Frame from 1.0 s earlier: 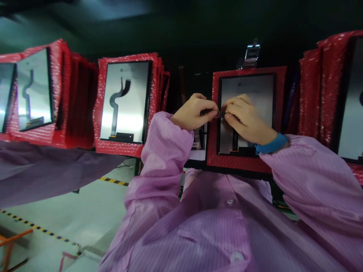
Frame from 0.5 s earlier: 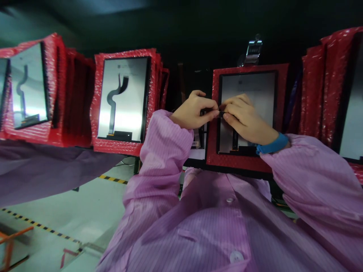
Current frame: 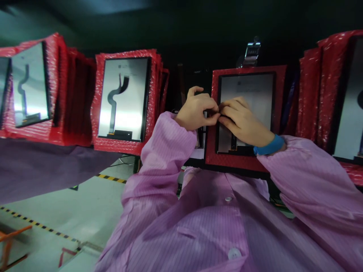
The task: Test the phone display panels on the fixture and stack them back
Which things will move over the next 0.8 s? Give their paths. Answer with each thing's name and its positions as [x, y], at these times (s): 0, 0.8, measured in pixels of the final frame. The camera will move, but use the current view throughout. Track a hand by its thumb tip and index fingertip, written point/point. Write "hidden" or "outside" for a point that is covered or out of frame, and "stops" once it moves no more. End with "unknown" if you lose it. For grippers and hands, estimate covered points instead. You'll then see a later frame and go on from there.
orange flex test cable: [213, 114] [199, 113]
left hand: [219, 114]/[214, 114] [196, 143]/[201, 133]
right hand: [219, 118]/[216, 119] [235, 106]/[229, 103]

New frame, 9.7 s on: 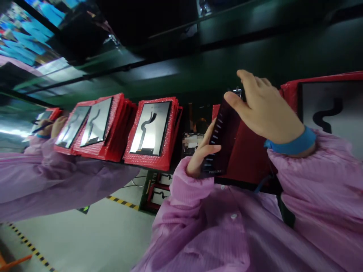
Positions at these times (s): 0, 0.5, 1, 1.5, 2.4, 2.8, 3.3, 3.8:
display panel with black ribbon: [222, 132] [233, 135] [233, 136] [246, 142] [237, 139] stops
orange flex test cable: hidden [202, 125] [202, 125] [202, 125] [202, 125] [208, 136] stops
right hand: [228, 95]/[234, 75] [229, 104]/[237, 84] [228, 106]/[237, 86] [244, 117]/[252, 88] [243, 122]/[247, 114] [209, 142]/[208, 144] stops

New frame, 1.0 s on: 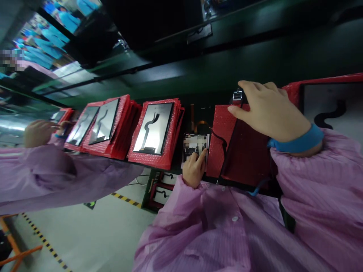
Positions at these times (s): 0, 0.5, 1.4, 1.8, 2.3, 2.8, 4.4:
display panel with black ribbon: [231, 136] [244, 143] [237, 140] [238, 140] [238, 140] [238, 140] [164, 133]
red bubble-wrap sleeve: [238, 146] [238, 146] [238, 146] [238, 146] [238, 146] [238, 146] [166, 140]
orange flex test cable: [201, 123] [201, 123] [201, 123] [207, 136] [205, 137] [203, 136] hidden
left hand: [202, 158]/[206, 150] [210, 161]/[209, 150] [208, 164]/[219, 154] [200, 144]/[204, 138] [205, 144]/[206, 147] [205, 143]/[207, 146] [146, 144]/[144, 153]
right hand: [227, 107]/[237, 88] [243, 118]/[250, 89] [243, 123]/[247, 115] [210, 142]/[209, 144] [208, 145]/[208, 145] [208, 143]/[209, 145] [240, 104]/[240, 101]

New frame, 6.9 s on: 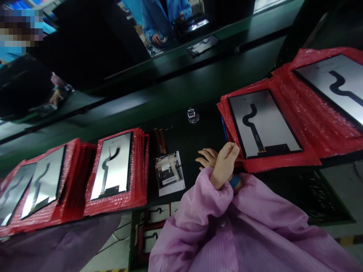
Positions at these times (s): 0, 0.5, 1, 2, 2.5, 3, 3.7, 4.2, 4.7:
display panel with black ribbon: [262, 124] [262, 124] [211, 151] [202, 148] stops
red bubble-wrap sleeve: [265, 128] [240, 142] [213, 157] [204, 151] stops
blue marker pen: [225, 130] [225, 130] [224, 128] [223, 123] [234, 172] [263, 152] [229, 164] [306, 148] [307, 163]
blue pen cap: hidden hidden hidden hidden [208, 190] [179, 180] [194, 170] [192, 171] [200, 178]

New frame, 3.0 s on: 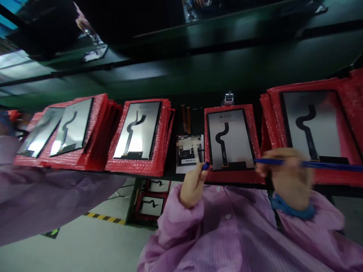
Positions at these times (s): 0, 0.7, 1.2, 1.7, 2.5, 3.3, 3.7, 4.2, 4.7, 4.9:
blue marker pen: [306, 164] [252, 164] [360, 174] [361, 190] [258, 160] [259, 125] stops
blue pen cap: [205, 166] [217, 160] [215, 161] [226, 170] [233, 171] hidden hidden hidden hidden hidden
orange flex test cable: [188, 119] [188, 119] [188, 119] [188, 119] [188, 119] [185, 116] [183, 114] [198, 117] [205, 133] [206, 134]
left hand: [207, 172]/[212, 171] [216, 163]/[217, 157] [216, 164]/[216, 161] [226, 173]/[230, 166] [235, 172]/[233, 151] [189, 127]/[191, 110] [185, 109]/[183, 104] [200, 116]/[203, 120] [205, 133]/[205, 138] [206, 135]/[206, 141]
right hand: [280, 156]/[259, 154] [230, 158]/[238, 165] [340, 151]/[352, 160] [322, 163]/[313, 169] [232, 160]/[220, 165] [221, 138]/[228, 117] [218, 144]/[221, 123] [219, 133]/[223, 114] [214, 135]/[216, 140] [213, 136]/[214, 140]

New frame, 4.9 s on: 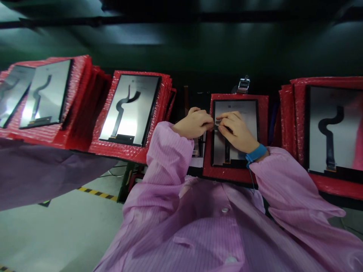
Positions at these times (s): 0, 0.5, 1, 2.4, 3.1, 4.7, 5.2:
display panel with black ribbon: [235, 133] [235, 133] [235, 133] [235, 133] [237, 134] [209, 117] hidden
orange flex test cable: [210, 123] [211, 123] [211, 124] [200, 120] [200, 120] hidden hidden
left hand: [210, 125]/[210, 131] [209, 125]/[209, 131] [212, 126]/[210, 131] [198, 151]/[202, 143] [220, 163]/[225, 152] unknown
right hand: [219, 127]/[220, 132] [220, 125]/[220, 132] [219, 126]/[220, 132] [251, 165]/[251, 157] [252, 164]/[255, 153] [222, 160]/[236, 129] [237, 127]/[258, 93]

